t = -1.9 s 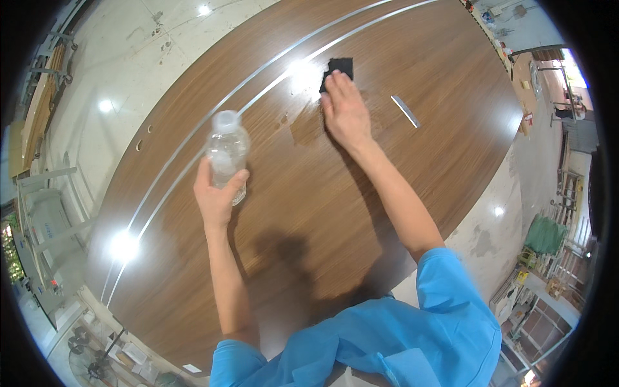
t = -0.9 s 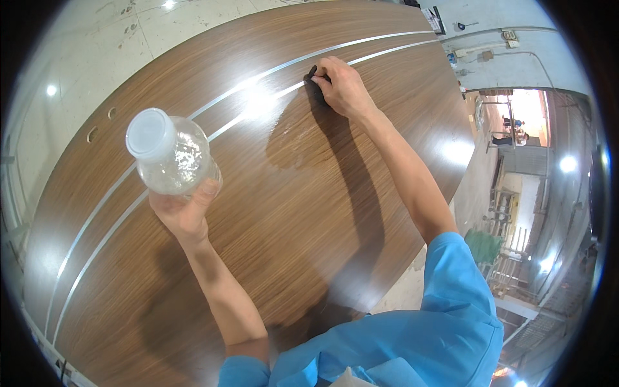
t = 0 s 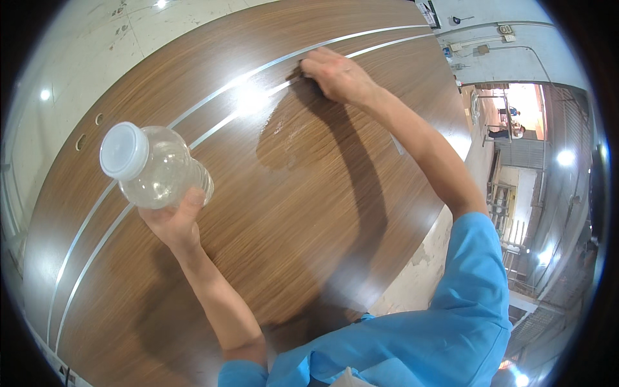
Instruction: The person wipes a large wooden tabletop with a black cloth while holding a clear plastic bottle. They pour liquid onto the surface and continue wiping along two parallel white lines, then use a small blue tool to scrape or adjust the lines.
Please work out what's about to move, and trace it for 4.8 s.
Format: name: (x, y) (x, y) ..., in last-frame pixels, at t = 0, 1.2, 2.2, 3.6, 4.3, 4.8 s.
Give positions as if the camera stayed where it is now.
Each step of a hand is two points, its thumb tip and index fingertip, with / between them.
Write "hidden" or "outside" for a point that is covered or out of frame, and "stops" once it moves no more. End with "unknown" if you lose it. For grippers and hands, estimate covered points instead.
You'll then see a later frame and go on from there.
clear plastic bottle: (160, 169) (145, 175) (108, 235) (330, 105) (317, 103) (278, 97)
black cloth: (302, 70) (351, 58) (255, 60) (361, 106) (365, 85) (375, 55)
left hand: (199, 183)/(151, 145) (181, 191)/(148, 149) (110, 244)/(92, 206) (336, 136)/(304, 98) (333, 126)/(305, 94) (316, 113)/(257, 76)
right hand: (317, 73)/(310, 72) (352, 56)/(356, 56) (254, 86)/(243, 66) (357, 92)/(350, 87) (355, 82)/(357, 78) (366, 51)/(370, 49)

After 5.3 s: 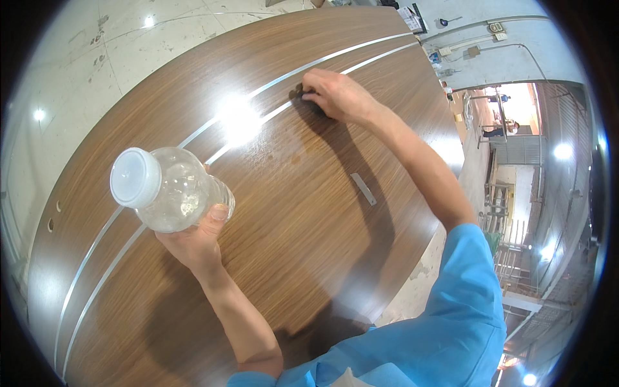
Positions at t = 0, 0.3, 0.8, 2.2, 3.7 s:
clear plastic bottle: (174, 190) (194, 179) (175, 179) (174, 183) (174, 178)
black cloth: (308, 99) (302, 102) (386, 123) stops
small blue-grey scraper blade: (363, 189) (363, 189) (363, 189) (333, 87) (320, 93)
left hand: (218, 199)/(167, 166) (234, 199)/(179, 162) (219, 195)/(165, 160) (221, 202)/(164, 162) (223, 198)/(162, 161)
right hand: (308, 95)/(313, 87) (305, 98)/(309, 92) (375, 159)/(380, 150) (335, 90)/(336, 82) (320, 100)/(320, 90)

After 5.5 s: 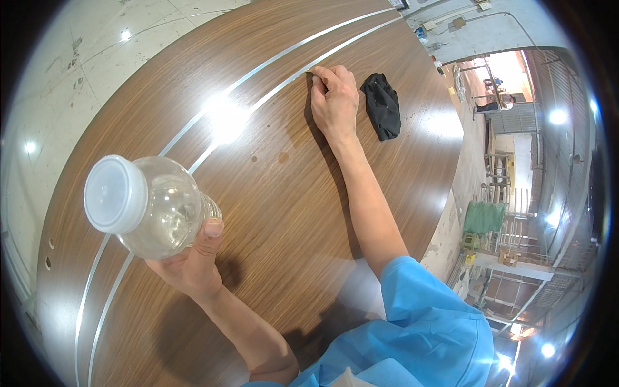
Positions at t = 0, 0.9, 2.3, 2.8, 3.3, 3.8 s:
clear plastic bottle: (157, 206) (155, 208) (202, 244) (161, 363) (166, 370) (166, 370)
black cloth: (381, 106) (381, 106) (345, 163) (338, 165) (336, 176) (340, 182)
small blue-grey scraper blade: (313, 74) (294, 89) (356, 168) (344, 170) (343, 178) (345, 188)
left hand: (214, 221)/(141, 189) (213, 221)/(141, 188) (217, 220)/(168, 188) (160, 314)/(120, 306) (184, 329)/(160, 333) (332, 188)/(332, 171)
right hand: (317, 80)/(313, 72) (299, 97)/(294, 87) (361, 176)/(357, 165) (350, 186)/(345, 169) (350, 196)/(346, 179) (354, 202)/(348, 188)

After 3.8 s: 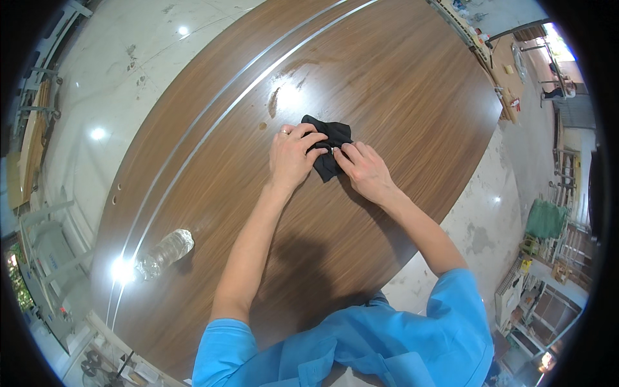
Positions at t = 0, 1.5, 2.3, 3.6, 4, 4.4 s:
black cloth: (327, 145) (291, 138) (267, 146) stops
small blue-grey scraper blade: (336, 151) (303, 56) (304, 136) (303, 57) (300, 60) (305, 56)
left hand: (324, 151)/(323, 136) (294, 148)/(286, 132) (265, 139)/(252, 136) (277, 139)/(263, 130) stops
right hand: (345, 165)/(338, 150) (306, 58)/(305, 54) (300, 136)/(301, 131) (303, 57)/(304, 53) stops

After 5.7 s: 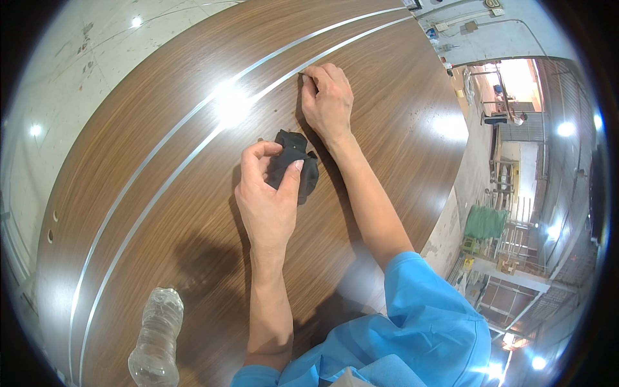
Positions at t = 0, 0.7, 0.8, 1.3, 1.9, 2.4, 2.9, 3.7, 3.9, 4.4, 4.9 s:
black cloth: (293, 166) (275, 160) (266, 155) (269, 161) (273, 162) (271, 162) (281, 164) (252, 232) (219, 300) (139, 331) (134, 319)
small blue-grey scraper blade: (305, 75) (290, 101) (282, 136) (318, 71) (312, 70) (315, 68) (339, 143) (293, 143) (230, 155) (226, 136) (229, 134)
left hand: (295, 162)/(277, 148) (270, 156)/(249, 143) (264, 154)/(243, 139) (263, 158)/(241, 143) (270, 160)/(246, 143) (267, 161)/(245, 143) (267, 156)/(260, 144) (256, 233)/(251, 223) (222, 296)/(214, 290) (133, 325)/(123, 321) (128, 312)/(119, 308)
right hand: (307, 78)/(306, 73) (294, 110)/(291, 100) (289, 134)/(283, 125) (320, 71)/(322, 66) (314, 72)/(315, 67) (317, 71)/(318, 66) (333, 124)/(329, 117) (295, 138)/(293, 125) (233, 157)/(231, 150) (228, 139)/(226, 130) (231, 137)/(228, 130)

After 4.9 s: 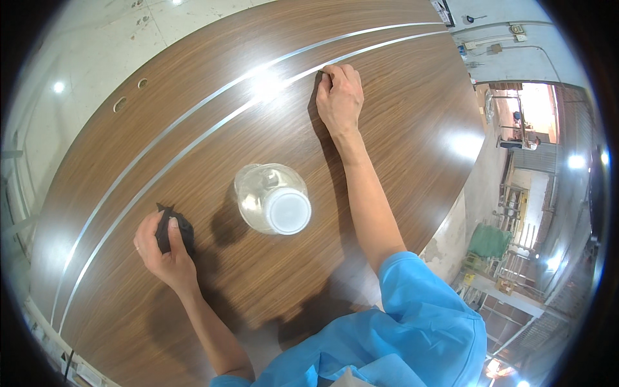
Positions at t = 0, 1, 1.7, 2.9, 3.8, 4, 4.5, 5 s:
black cloth: (174, 230) (182, 228) (183, 227) (296, 319) outside outside outside (93, 372)
small blue-grey scraper blade: (324, 74) (307, 84) (301, 87) (315, 318) (189, 369) (167, 373) (138, 364) (117, 352)
left hand: (170, 221)/(161, 214) (178, 219)/(167, 211) (179, 219)/(170, 212) (298, 321)/(287, 311) outside outside outside (91, 371)/(93, 369)
right hand: (325, 78)/(324, 71) (308, 89)/(307, 82) (303, 95)/(300, 86) (310, 322)/(307, 318) (187, 371)/(186, 366) (164, 375)/(162, 371) (137, 364)/(136, 363) (116, 352)/(115, 349)

